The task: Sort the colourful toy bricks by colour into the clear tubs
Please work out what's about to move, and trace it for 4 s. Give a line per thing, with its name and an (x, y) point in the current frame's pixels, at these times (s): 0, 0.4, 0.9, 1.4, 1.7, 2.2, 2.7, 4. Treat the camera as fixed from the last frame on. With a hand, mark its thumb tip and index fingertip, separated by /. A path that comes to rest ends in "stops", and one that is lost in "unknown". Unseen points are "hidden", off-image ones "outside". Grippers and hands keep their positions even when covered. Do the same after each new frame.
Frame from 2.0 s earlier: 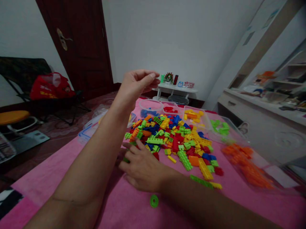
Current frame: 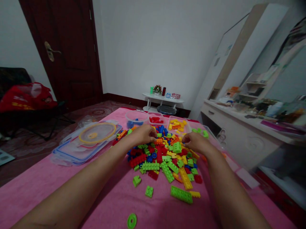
pile of mixed colourful toy bricks: (162, 153) (162, 153) (162, 153) (162, 153) (162, 153) (162, 153) (162, 153) (153, 149)
small bunch of orange bricks: (159, 141) (159, 141) (160, 136) (163, 132) (162, 134) (199, 134) hidden hidden
left hand: (155, 140)/(156, 138) (155, 142)/(159, 140) (162, 132)/(162, 132) (161, 131)/(162, 130) (160, 133)/(163, 129) (164, 136)/(166, 135) (157, 132)/(159, 132) (150, 124)/(151, 122)
right hand: (186, 145)/(183, 143) (175, 138)/(174, 140) (179, 145)/(177, 144) (163, 135)/(165, 134) (159, 139)/(161, 129) (195, 133)/(198, 132) (194, 154)/(193, 147) (161, 136)/(164, 133)

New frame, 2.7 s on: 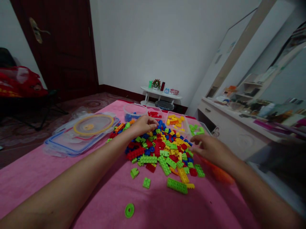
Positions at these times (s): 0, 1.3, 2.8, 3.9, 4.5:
pile of mixed colourful toy bricks: (159, 146) (152, 143) (155, 138) (156, 149) (156, 149)
small green brick: hidden (164, 129) (196, 129) hidden hidden
left hand: (157, 126)/(158, 127) (150, 118)/(151, 116) (168, 177)/(180, 156) (156, 134)/(158, 132) (155, 128)/(157, 127)
right hand: (191, 149)/(191, 143) (160, 130)/(163, 128) (195, 119)/(193, 118) (175, 138)/(174, 131) (173, 140)/(171, 135)

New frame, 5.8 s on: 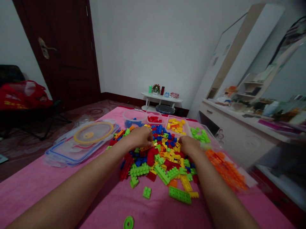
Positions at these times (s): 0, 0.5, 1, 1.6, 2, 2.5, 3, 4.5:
long yellow brick: (154, 144) (157, 132) (156, 132) (155, 137) (158, 137) (164, 135) (177, 124) hidden
left hand: (151, 145)/(151, 144) (156, 126)/(158, 126) (155, 127)/(158, 126) (153, 131)/(157, 131) (154, 133)/(158, 133) (157, 134)/(161, 132) (157, 140)/(157, 135) (156, 140)/(155, 137)
right hand: (184, 147)/(180, 143) (176, 145)/(175, 140) (161, 151)/(161, 143) (165, 156)/(164, 148) (158, 143)/(159, 139) (164, 139)/(168, 141) (177, 123)/(181, 123) (209, 136)/(208, 134)

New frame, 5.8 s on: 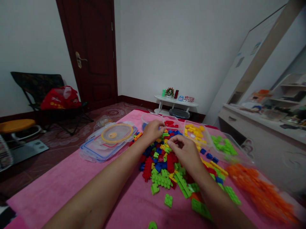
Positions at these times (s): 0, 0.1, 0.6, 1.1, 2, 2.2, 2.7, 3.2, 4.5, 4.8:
handful of orange bricks: hidden hidden (151, 133) (156, 133) (167, 131) (172, 133) (184, 138) (175, 133) hidden hidden
left hand: (164, 129)/(164, 127) (155, 125)/(154, 125) (149, 136)/(149, 133) (153, 138)/(155, 134) (168, 133)/(170, 129) (177, 136)/(178, 128) (140, 140)/(145, 138) (176, 136)/(176, 137) (179, 145)/(181, 142) (179, 152)/(181, 148)
right hand: (168, 143)/(168, 146) (170, 140)/(171, 143) (170, 141)/(171, 144) (172, 141)/(172, 144) (172, 140)/(173, 133) (172, 139)/(173, 131) (179, 137)/(180, 135) (178, 136)/(177, 129) unknown

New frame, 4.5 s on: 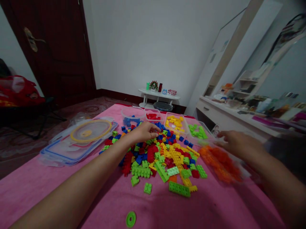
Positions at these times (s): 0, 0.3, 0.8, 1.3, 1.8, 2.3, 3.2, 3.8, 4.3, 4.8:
handful of red bricks: hidden hidden hidden hidden (148, 153) (155, 149) (155, 128) (151, 126) (156, 110) (153, 115)
left hand: (158, 135)/(160, 132) (158, 142)/(160, 138) (150, 144)/(153, 143) (143, 142)/(147, 137) (144, 161)/(150, 151) (150, 166)/(152, 154) (157, 124)/(156, 124) (153, 121)/(154, 122) (163, 102)/(162, 103) (160, 134)/(163, 130)

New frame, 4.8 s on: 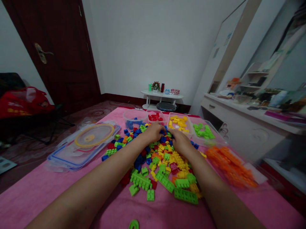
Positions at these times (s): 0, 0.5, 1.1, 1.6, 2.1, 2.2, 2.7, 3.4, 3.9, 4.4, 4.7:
handful of blue bricks: hidden hidden (167, 135) (169, 140) (159, 126) (163, 126) (168, 131) (174, 131) (179, 124) (140, 107) (130, 116)
left hand: (163, 136)/(166, 132) (158, 124)/(161, 122) (165, 138)/(164, 135) (159, 141)/(166, 139) unknown
right hand: (174, 140)/(167, 130) (178, 133)/(173, 129) (173, 137)/(172, 134) (179, 147)/(178, 143) (173, 128)/(173, 127) (173, 123)/(172, 123) (167, 124)/(168, 124) (171, 123)/(173, 125) (175, 122)/(176, 122) (136, 106)/(138, 107) (124, 118)/(126, 113)

